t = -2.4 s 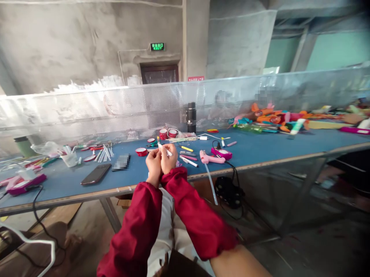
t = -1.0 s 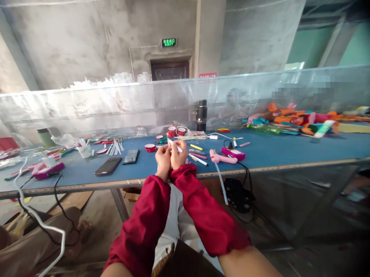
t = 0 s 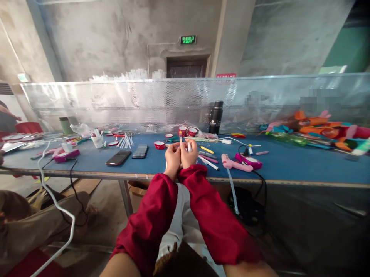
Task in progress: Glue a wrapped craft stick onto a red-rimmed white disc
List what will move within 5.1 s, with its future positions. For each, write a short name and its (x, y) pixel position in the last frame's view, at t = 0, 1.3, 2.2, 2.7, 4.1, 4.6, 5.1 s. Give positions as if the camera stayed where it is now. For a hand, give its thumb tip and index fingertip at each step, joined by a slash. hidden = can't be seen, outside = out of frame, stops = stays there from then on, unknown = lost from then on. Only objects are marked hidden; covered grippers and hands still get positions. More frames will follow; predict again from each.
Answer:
left hand: (182, 146)/(180, 144) (185, 149)/(186, 149) (178, 146)/(180, 148) (180, 148)/(182, 150) stops

